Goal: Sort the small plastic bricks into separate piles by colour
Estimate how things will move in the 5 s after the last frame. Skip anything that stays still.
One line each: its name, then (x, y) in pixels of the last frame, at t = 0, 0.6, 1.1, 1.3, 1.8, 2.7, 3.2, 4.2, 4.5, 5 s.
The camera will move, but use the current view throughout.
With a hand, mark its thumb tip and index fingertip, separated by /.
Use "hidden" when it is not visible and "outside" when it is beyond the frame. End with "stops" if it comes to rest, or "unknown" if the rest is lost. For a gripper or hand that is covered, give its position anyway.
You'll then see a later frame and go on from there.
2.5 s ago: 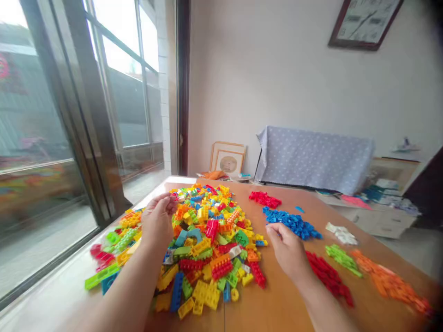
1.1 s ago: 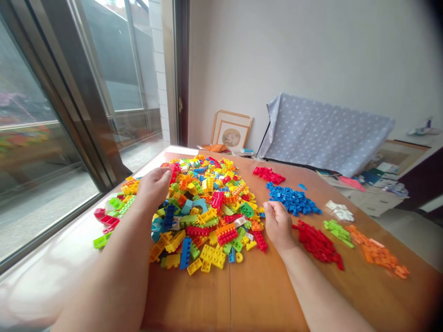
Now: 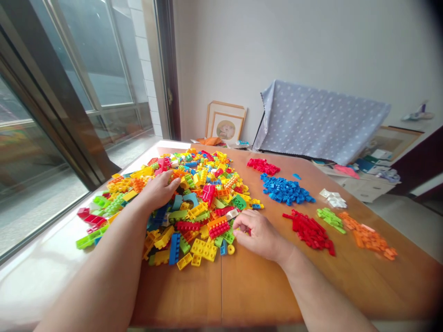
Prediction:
long red brick: (245, 229) (226, 222) (239, 208) hidden hidden hidden hidden hidden hidden hidden
left hand: (184, 182)/(178, 177) (189, 182)/(184, 172) (193, 184)/(192, 171) (196, 186)/(197, 171) (196, 181)/(199, 170) (109, 158)/(136, 157) (129, 160)/(147, 163) (148, 160)/(156, 164) (151, 163)/(160, 165) (154, 169)/(152, 166)
right hand: (239, 230)/(239, 232) (224, 227)/(227, 222) (238, 213)/(238, 205) (237, 214)/(233, 211) (234, 215)/(229, 214) (153, 203)/(154, 202) (190, 183)/(188, 183) (188, 185)/(183, 185) (174, 171)/(174, 173) (188, 187)/(186, 191)

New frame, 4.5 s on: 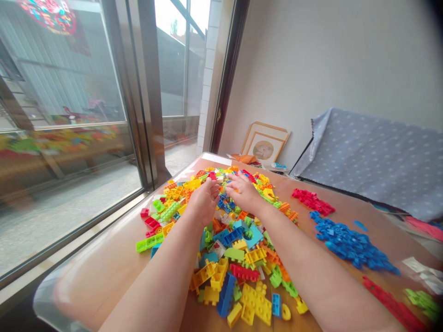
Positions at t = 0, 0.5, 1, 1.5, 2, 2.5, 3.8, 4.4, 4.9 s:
left hand: (210, 178)/(218, 182) (212, 184)/(211, 182) (212, 189)/(209, 181) (214, 187)/(214, 183) (210, 184)/(218, 184) (217, 193)/(214, 183) (220, 188)/(224, 185) (238, 188)/(252, 194) (288, 218)/(305, 226)
right hand: (227, 189)/(225, 191) (237, 209)/(232, 212) (229, 203)/(223, 199) (231, 194)/(231, 196) (238, 201)/(238, 205) (243, 210)/(237, 209) (234, 201)/(235, 200) (248, 213)/(246, 208) (294, 251)/(299, 250)

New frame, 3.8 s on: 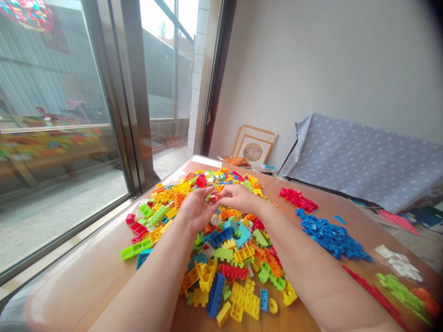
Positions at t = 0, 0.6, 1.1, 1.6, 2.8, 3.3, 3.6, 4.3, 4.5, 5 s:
small lime green brick: (208, 198) hidden hidden (368, 290) (379, 290) (392, 280) hidden hidden hidden hidden
small lime green brick: hidden hidden hidden (415, 304) outside hidden hidden hidden hidden hidden
left hand: (209, 191)/(213, 187) (226, 190)/(239, 195) (273, 216)/(288, 223) (356, 262)/(379, 276) (362, 258)/(382, 272) (357, 253)/(367, 264) (334, 240)/(344, 245) (334, 240)/(339, 242) (334, 239)/(341, 242) (334, 239)/(349, 247)
right hand: (223, 203)/(224, 202) (236, 213)/(235, 209) (279, 247)/(283, 246) (425, 316)/(416, 308) outside (408, 298)/(406, 298) (426, 308)/(428, 317) (426, 309)/(413, 309) outside/(436, 311) (394, 324)/(375, 321)

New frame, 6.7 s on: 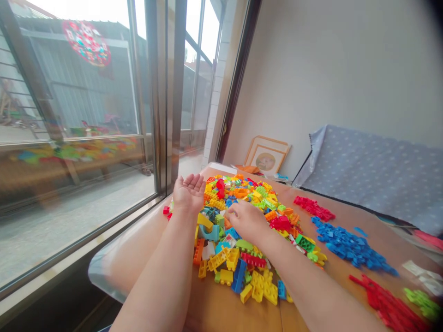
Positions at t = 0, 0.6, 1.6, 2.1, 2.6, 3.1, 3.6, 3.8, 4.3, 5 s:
small white brick: hidden hidden (238, 199) (226, 193) (221, 190) (221, 199) (223, 198) (223, 198) (225, 197) (218, 198)
left hand: (180, 177)/(191, 175) (178, 182)/(189, 180) (216, 186)/(218, 185) (225, 193)/(223, 189) (222, 192)/(222, 190) (224, 192)/(225, 193) (232, 188)/(231, 194) (236, 189)/(235, 198) (228, 189)/(228, 192) (218, 189)/(218, 188)
right hand: (233, 214)/(231, 215) (212, 218)/(210, 217) (241, 199)/(245, 199) (239, 179)/(239, 184) (233, 181)/(235, 179) (231, 181)/(233, 180) (229, 189)/(231, 188) (233, 187)/(232, 194) (239, 191)/(236, 193) (247, 195)/(243, 193)

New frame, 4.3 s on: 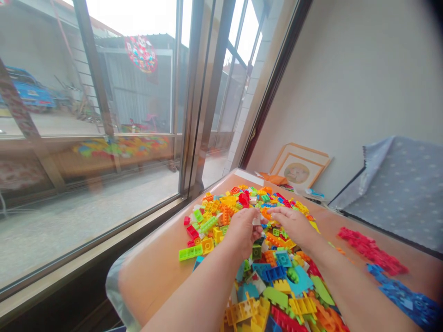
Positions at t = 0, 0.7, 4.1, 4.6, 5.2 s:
small white brick: (256, 220) (246, 219) hidden hidden hidden
chunky white brick: hidden hidden hidden outside (343, 261)
left hand: (260, 211)/(259, 214) (247, 207)/(247, 206) unknown
right hand: (273, 214)/(268, 214) (282, 220)/(276, 216) unknown

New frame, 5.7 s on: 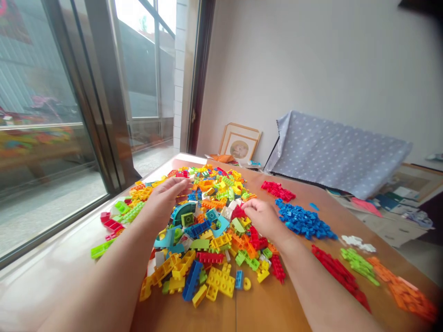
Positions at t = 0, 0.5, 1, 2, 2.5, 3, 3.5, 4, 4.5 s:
chunky white brick: (234, 207) (229, 211) (229, 216) hidden hidden hidden hidden hidden hidden
small flat white brick: hidden hidden hidden hidden (228, 253) (229, 253) (237, 227) (228, 219) (227, 218)
left hand: (187, 182)/(190, 184) (200, 191)/(201, 194) (200, 191)/(201, 194) (207, 199)/(206, 199) (223, 213)/(222, 214) (225, 221)/(224, 222) (237, 242)/(242, 222) (230, 227)/(231, 215) (228, 225)/(230, 215)
right hand: (244, 210)/(241, 210) (238, 211)/(236, 215) (236, 209)/(231, 209) (236, 255)/(237, 263) (234, 251)/(237, 257) (234, 252)/(239, 260) (241, 230)/(236, 237) (267, 225)/(263, 227) (266, 226)/(262, 225)

